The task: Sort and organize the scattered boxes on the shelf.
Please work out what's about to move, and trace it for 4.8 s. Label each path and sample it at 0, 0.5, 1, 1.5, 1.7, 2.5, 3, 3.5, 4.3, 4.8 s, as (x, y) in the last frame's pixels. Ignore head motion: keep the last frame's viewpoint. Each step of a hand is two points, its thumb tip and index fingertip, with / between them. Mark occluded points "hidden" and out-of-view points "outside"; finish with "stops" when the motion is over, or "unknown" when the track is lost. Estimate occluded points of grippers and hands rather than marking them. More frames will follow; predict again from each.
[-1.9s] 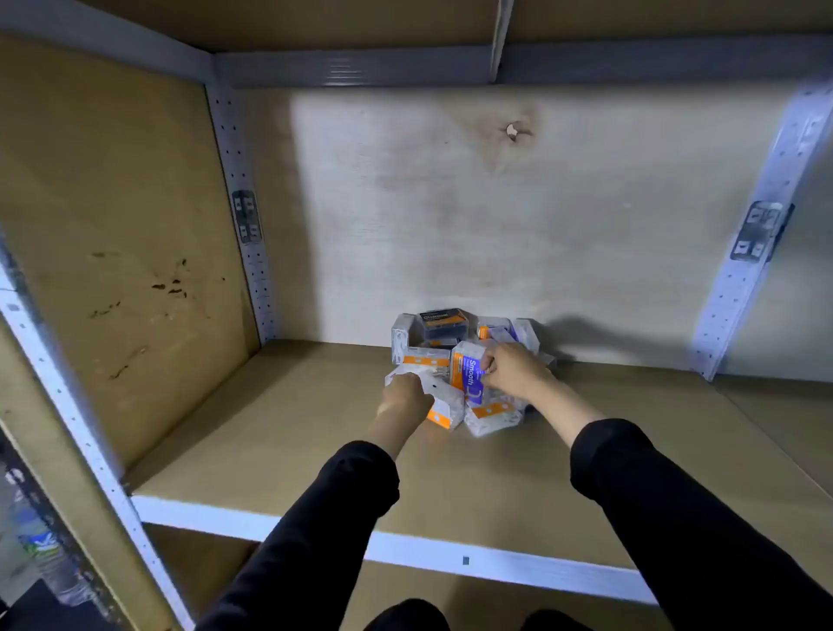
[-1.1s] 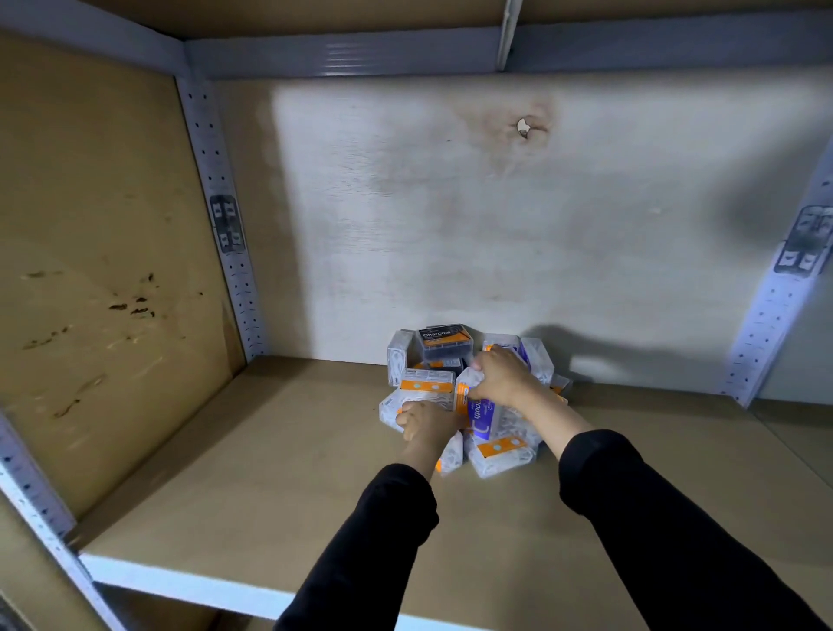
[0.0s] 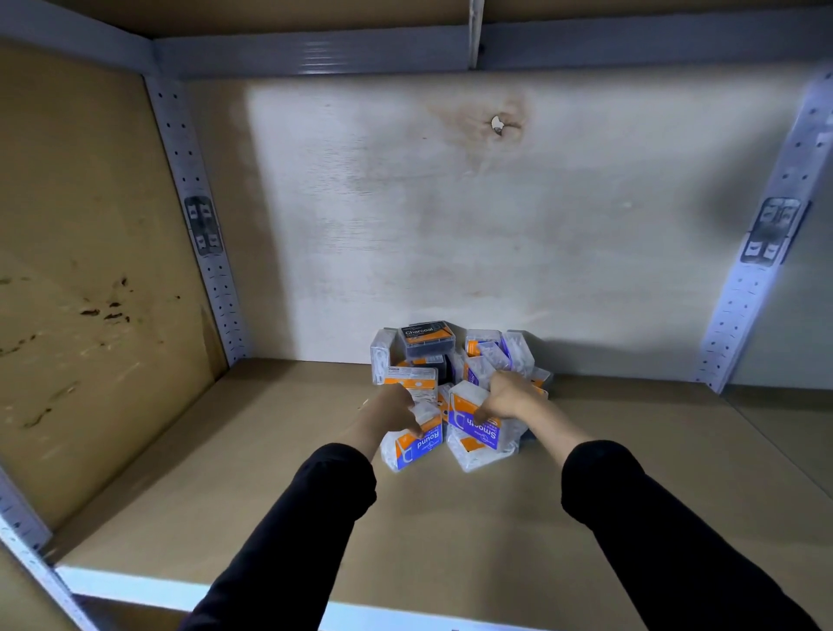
blue-label Round floss box: (414, 440) (396, 437) (278, 458) stops
purple-label Smooth floss box: (479, 419) (504, 425) (702, 489) (724, 497) stops
left hand: (422, 431)/(409, 404) (396, 431)/(397, 398) (273, 457)/(290, 424) (267, 454)/(284, 423) (267, 455)/(285, 423) (273, 450)/(288, 420) (272, 444)/(286, 414) (325, 424)/(334, 413) (405, 394)/(417, 366) (411, 399)/(416, 366)
right hand: (470, 419)/(488, 405) (501, 428)/(510, 418) (707, 510)/(725, 486) (725, 511)/(738, 486) (721, 508)/(734, 486) (731, 501)/(741, 476) (730, 490)/(742, 469) (621, 441)/(615, 427) (451, 353)/(444, 346) (428, 347)/(428, 325)

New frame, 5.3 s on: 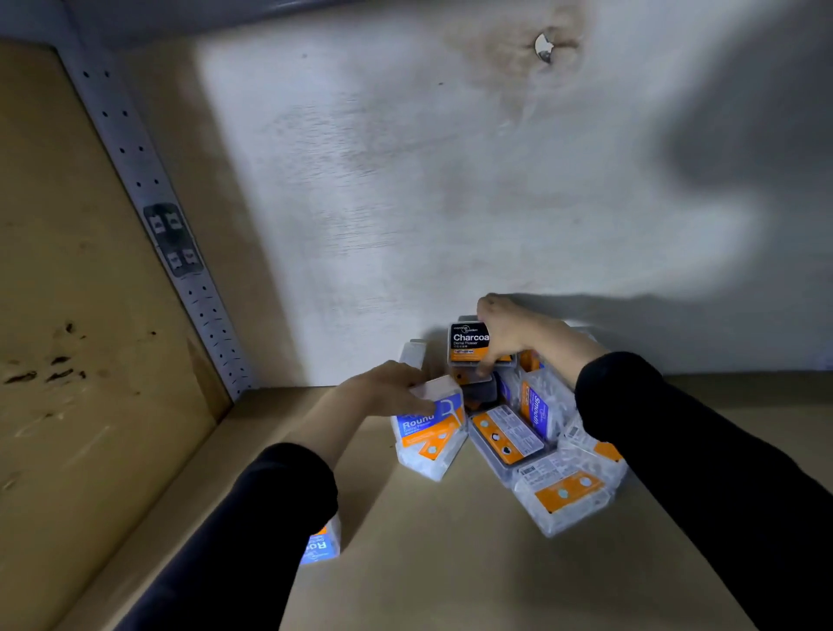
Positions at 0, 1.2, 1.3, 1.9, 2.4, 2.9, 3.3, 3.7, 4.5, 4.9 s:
blue-label Round floss box: (428, 412) (424, 412) (421, 410) (425, 508) (410, 576) (357, 611) outside outside outside outside
black-label Charcoal floss box: (474, 343) (484, 358) (487, 353) (583, 494) (616, 589) stops
left hand: (433, 403)/(427, 389) (418, 410)/(415, 383) (417, 406)/(412, 379) (420, 477)/(409, 434) (408, 515)/(397, 455) (366, 532)/(358, 473) (301, 574)/(300, 508) (282, 615)/(289, 541) (275, 603)/(287, 530) (263, 591)/(278, 530)
right hand: (471, 374)/(480, 319) (480, 364)/(481, 338) (486, 359)/(488, 334) (580, 502)/(564, 445) (620, 604)/(600, 531) (492, 574)/(501, 554) outside/(407, 545) outside/(409, 551) outside/(409, 551) outside/(424, 605)

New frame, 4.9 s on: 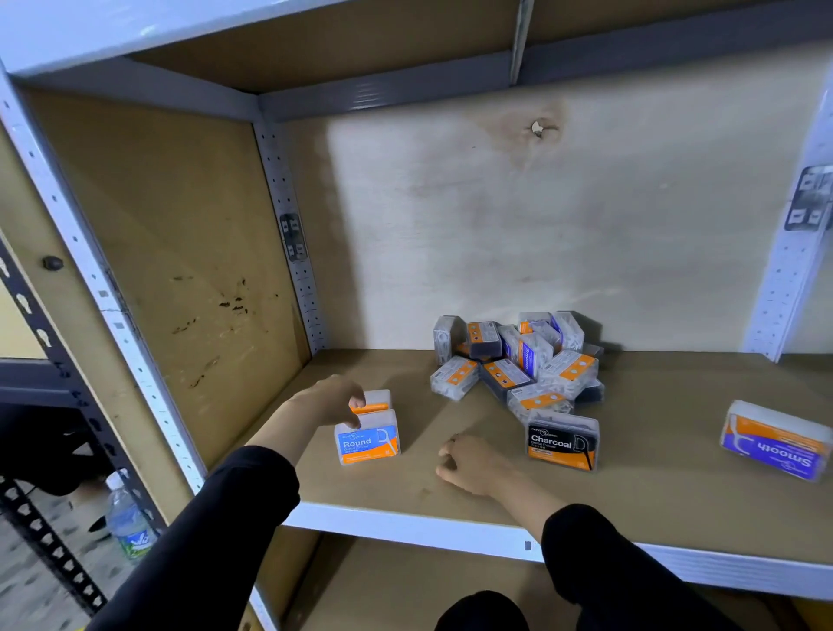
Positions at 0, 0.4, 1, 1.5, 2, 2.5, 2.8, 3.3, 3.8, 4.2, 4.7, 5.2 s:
purple-label Smooth floss box: (456, 377) (456, 377) (456, 377) (456, 377) (456, 377) (456, 377) (461, 379) (446, 367) (441, 367) (443, 369) (444, 359) (450, 368)
black-label Charcoal floss box: (483, 338) (483, 338) (483, 338) (483, 338) (483, 338) (483, 338) (478, 330) (477, 325) (485, 332) (483, 332) (490, 320) (528, 354)
left hand: (358, 422)/(362, 400) (406, 416)/(409, 415) (451, 427)/(451, 418) (453, 396)/(453, 389) (451, 387)/(454, 381) (452, 367)/(451, 361) (475, 370)/(455, 361) (445, 358)/(437, 357) (440, 348)/(431, 359) (453, 370)/(441, 365) (450, 362)/(436, 354) (456, 367)/(440, 358)
right hand: (439, 463)/(446, 456) (484, 446)/(487, 448) (510, 430)/(505, 424) (496, 388)/(494, 388) (499, 382)/(496, 386) (491, 360)/(492, 370) (471, 345)/(476, 333) (475, 327)/(482, 335) (480, 317)/(497, 325) (475, 335)/(489, 327) (488, 328)/(503, 322) (523, 365)/(548, 344)

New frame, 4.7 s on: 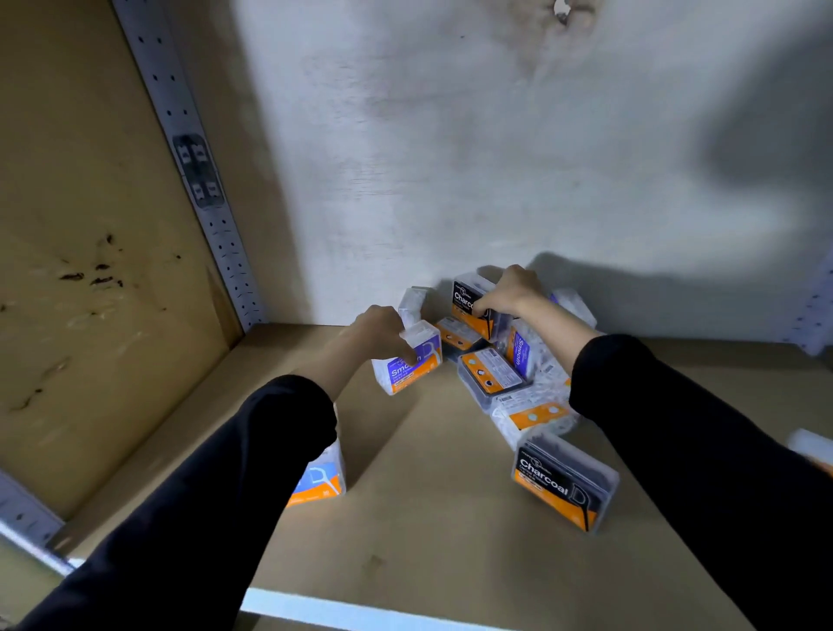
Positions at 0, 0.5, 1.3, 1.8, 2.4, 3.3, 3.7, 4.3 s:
purple-label Smooth floss box: (409, 358) (413, 383) (426, 425) (486, 420) (658, 421) (727, 463) (715, 461) (715, 461)
black-label Charcoal floss box: (475, 304) (531, 375) (536, 542) (553, 546) stops
left hand: (418, 358)/(401, 343) (424, 385)/(402, 365) (441, 421)/(419, 389) (503, 420)/(476, 379) (680, 423)/(639, 384) (739, 470)/(701, 421) (726, 459)/(693, 407) (583, 431)/(564, 407)
right hand: (471, 312)/(490, 304) (523, 388)/(566, 363) (543, 564)/(556, 537) (690, 528)/(724, 578) (729, 567)/(746, 514) (741, 569)/(750, 514) (750, 563)/(748, 551) (699, 516)/(696, 516)

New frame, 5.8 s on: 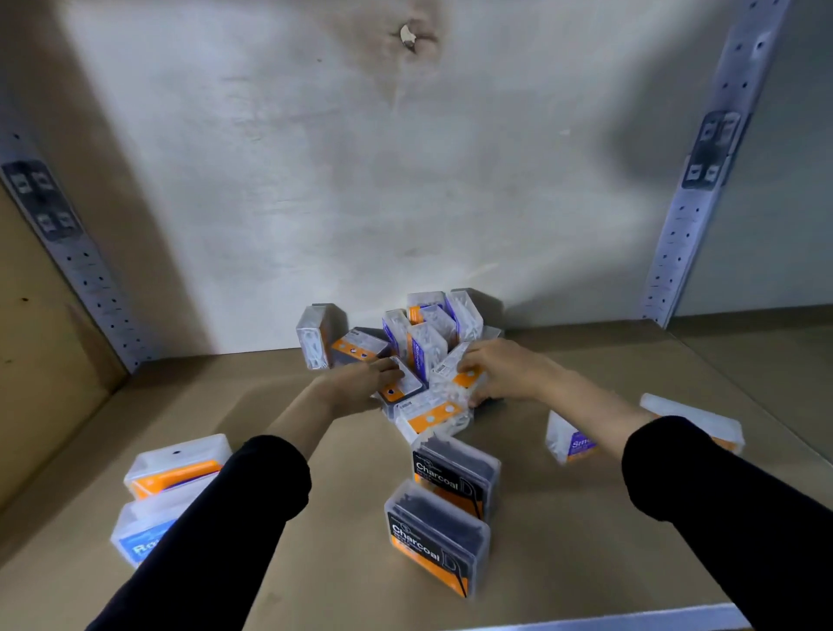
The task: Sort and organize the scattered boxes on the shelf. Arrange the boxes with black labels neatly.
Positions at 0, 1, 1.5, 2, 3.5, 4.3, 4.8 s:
black-label Charcoal floss box: (398, 383) (371, 391) (371, 389) (372, 388) (364, 488) stops
blue-label Round floss box: (461, 371) (454, 374) (473, 368) (473, 367) (535, 405) (356, 412) (281, 434)
left hand: (383, 395)/(405, 363) (383, 382)/(381, 377) (379, 367)/(377, 375) (368, 392)/(378, 363) (362, 497)/(364, 444) (284, 546)/(287, 504) (291, 544)/(285, 497)
right hand: (463, 396)/(454, 358) (457, 387)/(448, 367) (450, 342)/(455, 343) (464, 370)/(458, 347) (525, 411)/(519, 374) (344, 423)/(344, 386) (280, 442)/(296, 428)

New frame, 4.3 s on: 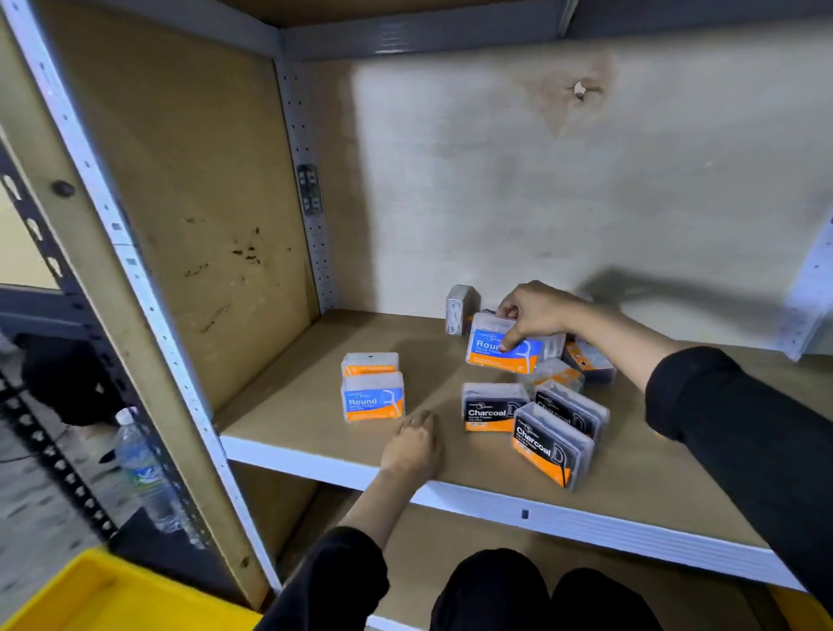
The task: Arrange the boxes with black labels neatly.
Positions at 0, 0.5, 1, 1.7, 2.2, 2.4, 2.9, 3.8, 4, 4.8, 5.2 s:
blue-label Round floss box: (504, 345) (444, 356) (424, 375) stops
blue-label Round floss box: (459, 308) (459, 308) (459, 308) (459, 308) (459, 308) (459, 308) (459, 308) (453, 313) (444, 309) (445, 335) (443, 335)
left hand: (433, 431)/(432, 410) (437, 432)/(431, 406) (438, 431)/(431, 407) (433, 433)/(429, 421) (445, 385)/(446, 386) (448, 367)/(453, 364) (443, 326)/(447, 324) (463, 303)/(446, 301) (453, 306)/(440, 305) (448, 321)/(454, 313) (441, 331)/(457, 315)
right hand: (497, 347)/(496, 328) (440, 363)/(455, 353) (414, 380)/(432, 368) (472, 364)/(483, 361) (513, 371)/(513, 369) (517, 366)/(517, 364) (510, 353)/(511, 351) (485, 334)/(492, 322) (488, 328)/(495, 324) (490, 316)/(506, 315) (491, 318)/(500, 310)

